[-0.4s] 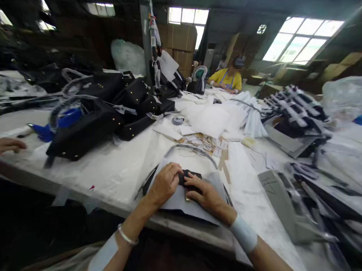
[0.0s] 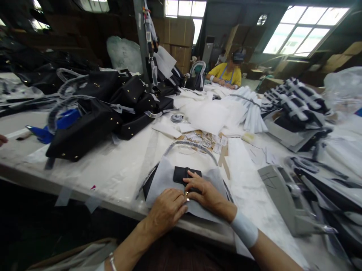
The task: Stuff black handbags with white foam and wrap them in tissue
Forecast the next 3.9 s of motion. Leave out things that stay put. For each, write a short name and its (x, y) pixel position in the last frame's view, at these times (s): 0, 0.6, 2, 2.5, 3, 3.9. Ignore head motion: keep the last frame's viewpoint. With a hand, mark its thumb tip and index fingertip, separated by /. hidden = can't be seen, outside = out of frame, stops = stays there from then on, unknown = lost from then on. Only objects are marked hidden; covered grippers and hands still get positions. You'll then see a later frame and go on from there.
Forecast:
black handbag with tissue cover: (184, 188) (181, 188) hidden (183, 175) (185, 179) (183, 178)
white rectangular foam pad: (166, 129) (166, 129) (166, 129) (164, 129) (196, 138) (188, 178)

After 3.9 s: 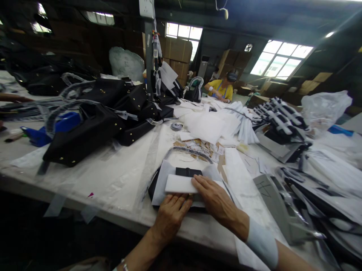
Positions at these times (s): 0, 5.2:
right hand: (204, 192)/(192, 183) (235, 133)/(234, 138)

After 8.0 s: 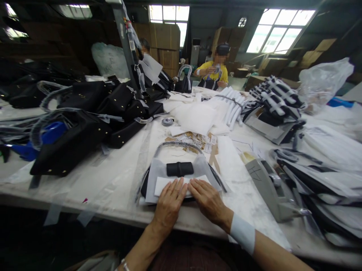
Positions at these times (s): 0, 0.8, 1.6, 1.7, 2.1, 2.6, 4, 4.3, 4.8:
black handbag with tissue cover: (180, 181) (180, 180) (177, 179) (177, 179) (168, 183) (169, 183) (160, 177) (159, 176) (164, 179)
white rectangular foam pad: (182, 185) (182, 184) (179, 180) (178, 182) (168, 185) (168, 185) (157, 174) (155, 170) (162, 174)
long translucent tissue strip: hidden hidden hidden hidden hidden hidden (232, 198) (203, 202) (199, 215)
left hand: (180, 195)/(187, 184) (180, 196)/(186, 184) (177, 190)/(183, 178) (175, 190)/(181, 179) (164, 194)/(174, 182) (165, 196)/(175, 185) (153, 186)/(155, 172) (154, 183)/(152, 171) (158, 188)/(162, 174)
right hand: (196, 192)/(188, 185) (195, 196)/(187, 185) (193, 190)/(183, 181) (192, 191)/(182, 181) (180, 189)/(176, 184) (178, 193)/(174, 189) (224, 185)/(222, 185) (198, 207)/(197, 205) (185, 189)/(182, 180)

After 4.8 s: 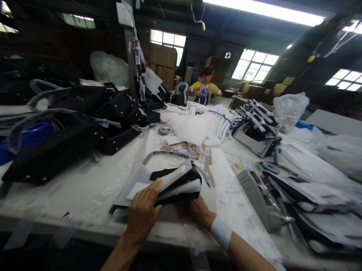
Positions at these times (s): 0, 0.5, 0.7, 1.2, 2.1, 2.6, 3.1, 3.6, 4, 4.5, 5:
black handbag with tissue cover: (161, 188) (167, 192) (169, 192) (164, 195) (163, 197) (162, 193) stops
white rectangular foam pad: (159, 183) (169, 195) (172, 195) (167, 198) (166, 200) (164, 198) (168, 198) stops
long translucent tissue strip: (195, 230) (192, 241) (192, 241) (187, 165) (181, 160) (185, 186) (183, 187) (182, 185) (182, 184) (182, 183) (198, 251)
left hand: (154, 198)/(161, 182) (170, 207)/(176, 194) (172, 205)/(177, 194) (166, 209)/(172, 197) (166, 209)/(172, 198) (170, 208)/(175, 194) (172, 211)/(176, 197) (176, 209)/(183, 196) (178, 212)/(188, 201) stops
right hand: (180, 201)/(177, 191) (201, 206)/(197, 206) (183, 165)/(182, 167) (180, 176)/(184, 170) (177, 170)/(179, 168) (187, 189)/(179, 188) (188, 205)/(179, 196) (188, 208)/(180, 196) (203, 226)/(195, 216) (204, 247)/(191, 237) (201, 250)/(192, 250)

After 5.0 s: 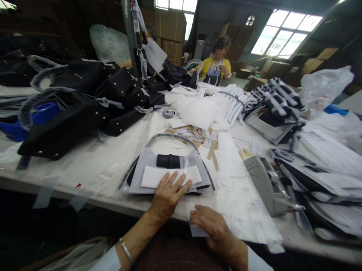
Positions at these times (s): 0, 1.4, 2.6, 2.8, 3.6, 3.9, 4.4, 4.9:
long translucent tissue strip: (197, 224) (186, 171) (184, 172) (187, 173) (190, 172) (190, 171) (190, 172) (186, 172)
piece of clear tape: hidden hidden hidden hidden (288, 196) (287, 196) (297, 204) (298, 223)
left hand: (181, 191)/(192, 182) (183, 181)/(185, 182) (186, 189)/(189, 180) stops
right hand: (199, 225)/(190, 225) (183, 170)/(187, 175) (210, 160)/(209, 161) (265, 166)/(265, 169) (293, 188)/(292, 195) (292, 189)/(293, 195) (311, 204)/(315, 212) (289, 229)/(306, 242)

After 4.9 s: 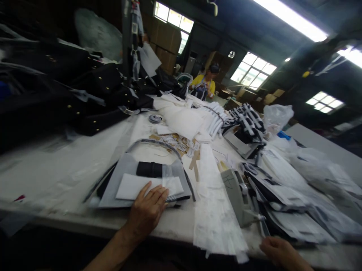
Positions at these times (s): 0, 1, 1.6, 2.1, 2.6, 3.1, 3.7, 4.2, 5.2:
long translucent tissue strip: (169, 182) (169, 184) (166, 175) (167, 180) (167, 178) (167, 180) (162, 175) (164, 178) (168, 181)
piece of clear tape: (262, 230) (166, 173) (165, 185) hidden hidden hidden hidden hidden hidden
left hand: (166, 199)/(172, 191) (167, 200)/(169, 190) (167, 201)/(169, 191) (131, 202)/(139, 189) (126, 202)/(130, 186) (116, 183)/(119, 175) (111, 182)/(125, 168) (110, 185)/(119, 182) (119, 220)/(133, 204)
right hand: (255, 235)/(267, 247) (164, 177)/(163, 169) (167, 186)/(163, 185) (168, 188)/(164, 186) (138, 199)/(134, 186) (134, 197)/(136, 178) (131, 197)/(134, 180) (127, 202)/(128, 184) (136, 207)/(134, 190)

